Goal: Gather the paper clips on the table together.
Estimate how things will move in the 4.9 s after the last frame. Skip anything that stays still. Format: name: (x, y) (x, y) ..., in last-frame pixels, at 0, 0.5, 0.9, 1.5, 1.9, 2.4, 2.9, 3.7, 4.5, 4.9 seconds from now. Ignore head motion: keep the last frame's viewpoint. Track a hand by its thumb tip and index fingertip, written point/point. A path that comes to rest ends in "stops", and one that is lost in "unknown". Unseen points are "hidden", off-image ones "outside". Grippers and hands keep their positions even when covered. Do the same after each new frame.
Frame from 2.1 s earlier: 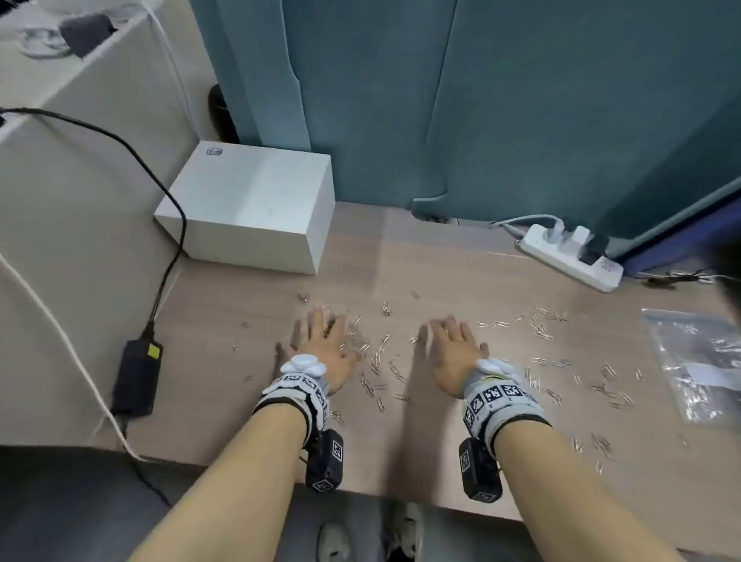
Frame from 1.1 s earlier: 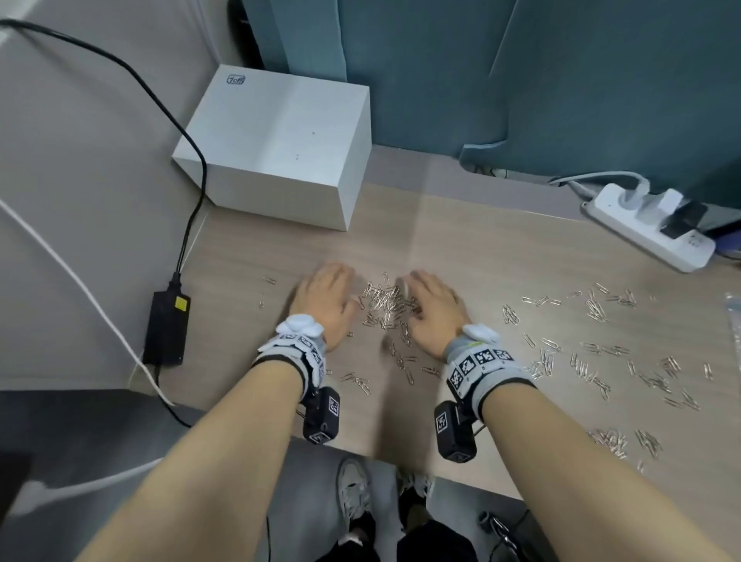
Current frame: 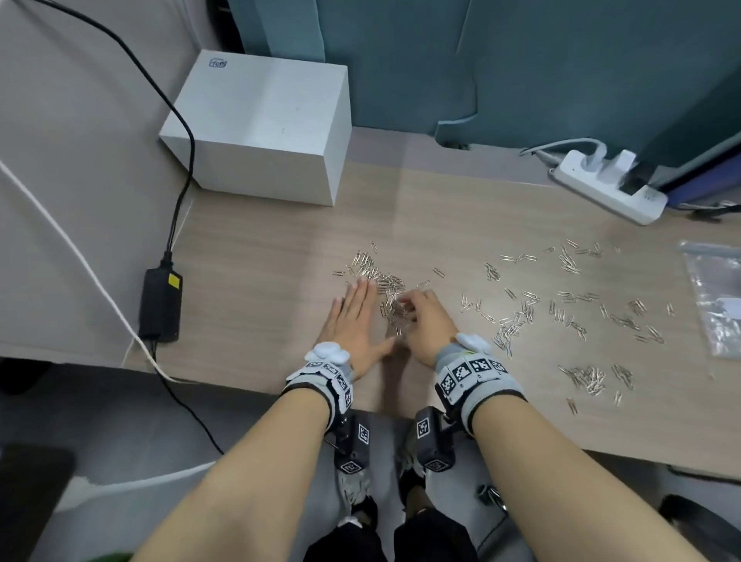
silver paper clips: (386, 292) (388, 295) (365, 280) stops
left hand: (395, 338)/(370, 283) (394, 307)/(383, 265) (507, 280)/(516, 257) (606, 265)/(623, 243) (527, 280)/(545, 263) (583, 303)/(606, 283) (636, 340)/(678, 321) (565, 386)/(612, 363) (512, 315)/(524, 316) (556, 416)/(600, 411)
right hand: (405, 329)/(399, 303) (460, 317)/(453, 305) (575, 305)/(578, 292) (642, 282)/(637, 249) (578, 305)/(567, 272) (649, 337)/(643, 315) (693, 374)/(690, 349) (641, 389)/(645, 361) (569, 374)/(557, 357) (622, 417)/(619, 396)

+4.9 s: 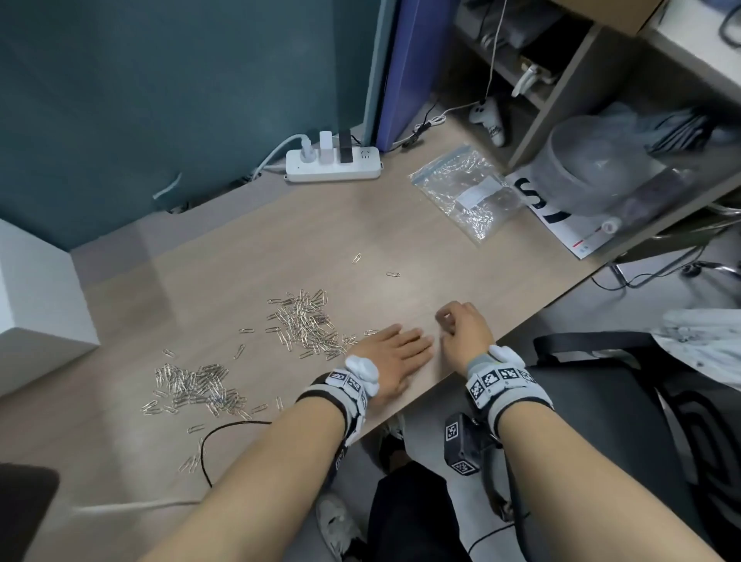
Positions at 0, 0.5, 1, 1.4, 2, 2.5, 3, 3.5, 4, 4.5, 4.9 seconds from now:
silver paper clips: (195, 388) (195, 388) (195, 388) (287, 354) (285, 358) (249, 374) (249, 378) (243, 379) (236, 391) (229, 395) (239, 395)
left hand: (407, 374)/(431, 345) (345, 319)/(352, 288) (333, 308)/(334, 276) (271, 364)/(271, 329) (262, 354)/(257, 323) (207, 383)/(192, 350) (215, 451)/(184, 389) (193, 388)/(188, 361) (187, 402)/(201, 371) (207, 443)/(197, 393) (220, 429)/(204, 392)
right hand: (449, 334)/(437, 321) (409, 302)/(396, 286) (374, 290)/(361, 280) (306, 351)/(288, 343) (306, 378)/(293, 331) (277, 371)/(257, 333) (326, 373)/(320, 348) (265, 375)/(233, 340) (253, 379)/(220, 365) (248, 408)/(219, 368) (265, 418)/(246, 372)

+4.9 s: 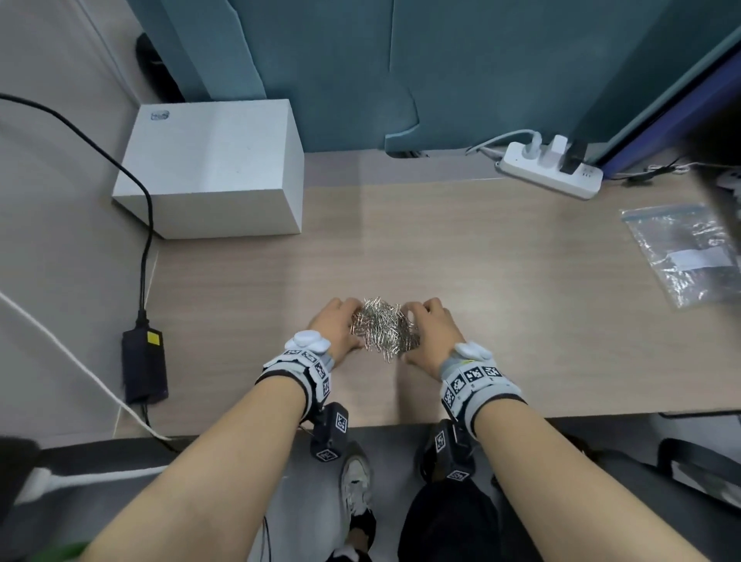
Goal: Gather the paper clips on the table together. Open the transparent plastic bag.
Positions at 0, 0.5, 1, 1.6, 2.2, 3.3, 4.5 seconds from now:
silver paper clips: (382, 327) (392, 325) (397, 323) (370, 315) stops
transparent plastic zip bag: (685, 254) (685, 254) (685, 254) (685, 254) (629, 261) (509, 271) (465, 277)
left hand: (363, 344)/(363, 309) (371, 311)/(366, 293) (396, 350)/(383, 296) (512, 274)/(510, 264) (597, 245)/(595, 234) (478, 285)/(485, 282) (467, 282)/(467, 282)
right hand: (403, 356)/(404, 310) (437, 336)/(426, 308) (411, 352)/(413, 310) (583, 292)/(585, 274) (623, 252)/(620, 232) (484, 263)/(505, 271) (470, 274)/(476, 271)

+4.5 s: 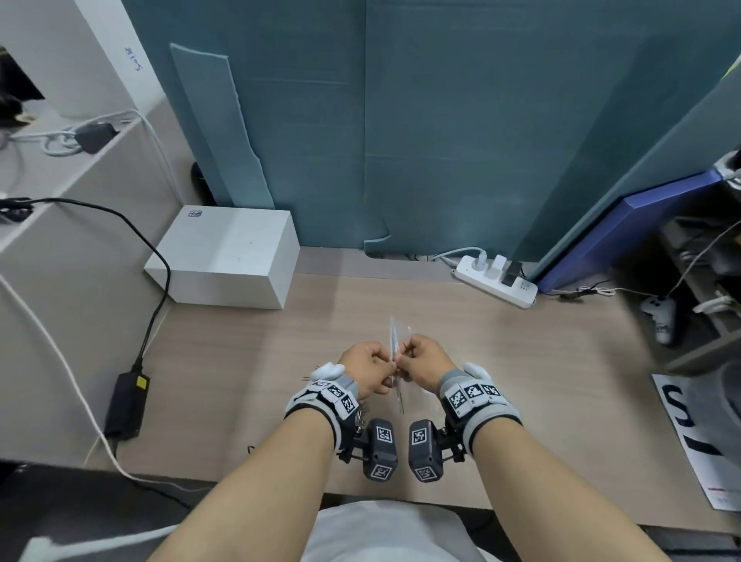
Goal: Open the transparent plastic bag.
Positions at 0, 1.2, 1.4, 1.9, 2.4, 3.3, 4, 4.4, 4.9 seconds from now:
transparent plastic zip bag: (399, 363) (426, 375) (434, 373) (445, 377) (436, 362) (427, 354) (412, 371) (412, 387) (411, 387)
left hand: (393, 367)/(391, 367) (410, 377)/(412, 371) (414, 372)/(421, 367) (424, 367)/(430, 357) (425, 362)/(433, 355) (423, 358)/(409, 371) (400, 378)/(394, 384) (400, 387)/(391, 386) (409, 403)/(400, 381)
right hand: (399, 360)/(402, 358) (431, 372)/(433, 369) (442, 370)/(442, 361) (465, 366)/(442, 370) (442, 363)/(445, 359) (445, 355)/(438, 359) (426, 380)/(421, 381) (426, 400)/(426, 378) (414, 403)/(422, 378)

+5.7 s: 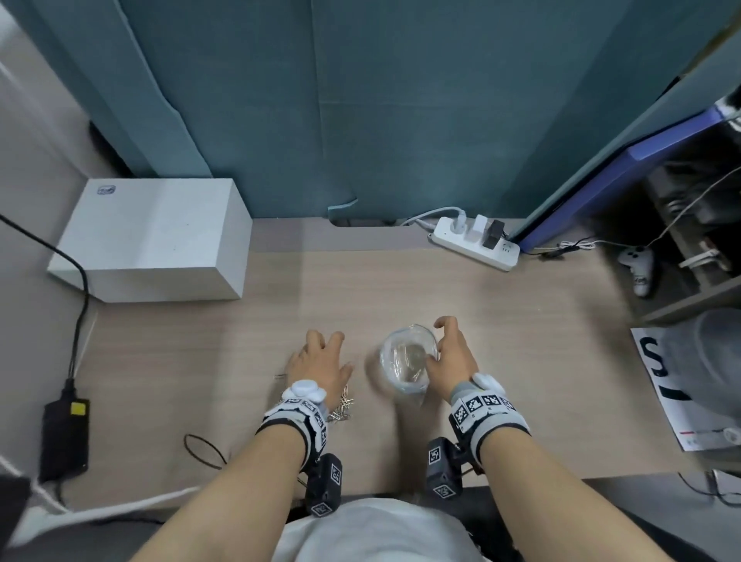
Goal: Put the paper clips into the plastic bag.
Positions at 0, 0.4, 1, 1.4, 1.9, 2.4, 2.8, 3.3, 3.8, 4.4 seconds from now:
silver paper clips: (339, 401) (332, 394) (331, 390) (330, 376) (338, 379) (340, 386) (350, 378) (384, 355) (354, 379) (348, 385)
transparent plastic zip bag: (408, 359) (394, 360) (387, 358) (387, 356) (388, 355) (388, 355) (389, 354) (392, 354) (407, 352) (399, 353)
left hand: (351, 365)/(339, 341) (328, 394)/(321, 376) (315, 383)/(319, 380) (368, 351)/(366, 348) (354, 386)/(336, 358) (330, 383)/(333, 375) (349, 364)/(350, 360) (377, 355)/(386, 346) (364, 397)/(363, 362) (359, 378)/(356, 375)
right hand: (425, 350)/(432, 328) (415, 354)/(420, 343) (410, 347)/(414, 335) (406, 342)/(410, 331) (410, 344)/(416, 333) (408, 343)/(415, 332) (412, 344)/(417, 332) (413, 345)/(416, 332) (431, 343)/(437, 334) (420, 345)/(429, 331)

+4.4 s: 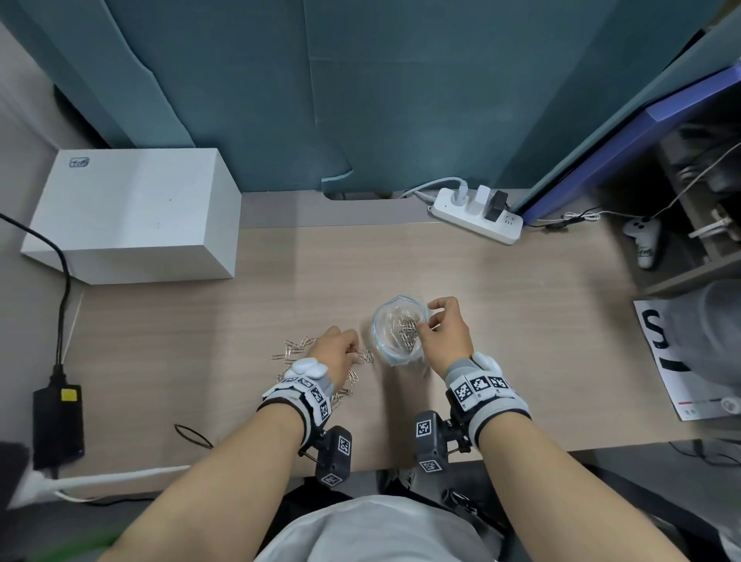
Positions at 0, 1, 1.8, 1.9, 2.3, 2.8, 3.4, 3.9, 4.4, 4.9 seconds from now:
silver paper clips: (347, 365) (341, 373) (356, 355) (395, 338) (343, 377) (341, 384) (386, 340) (346, 373) (329, 384) (332, 375)
transparent plastic zip bag: (399, 331) (402, 334) (398, 339) (401, 339) (401, 339) (391, 341) (392, 343) (389, 343) stops
left hand: (358, 358)/(355, 354) (349, 390)/(354, 364) (366, 355)/(366, 350) (387, 348)/(388, 341) (345, 367)/(356, 357) (334, 402)/(348, 381) (373, 354)/(373, 346) (359, 386)/(361, 371) (336, 424)/(340, 355) (324, 375)/(330, 357)
right hand: (421, 323)/(430, 309) (429, 327)/(434, 313) (421, 331)/(427, 317) (421, 333)/(427, 317) (427, 335)/(432, 319) (413, 334)/(418, 319) (414, 339)/(416, 322) stops

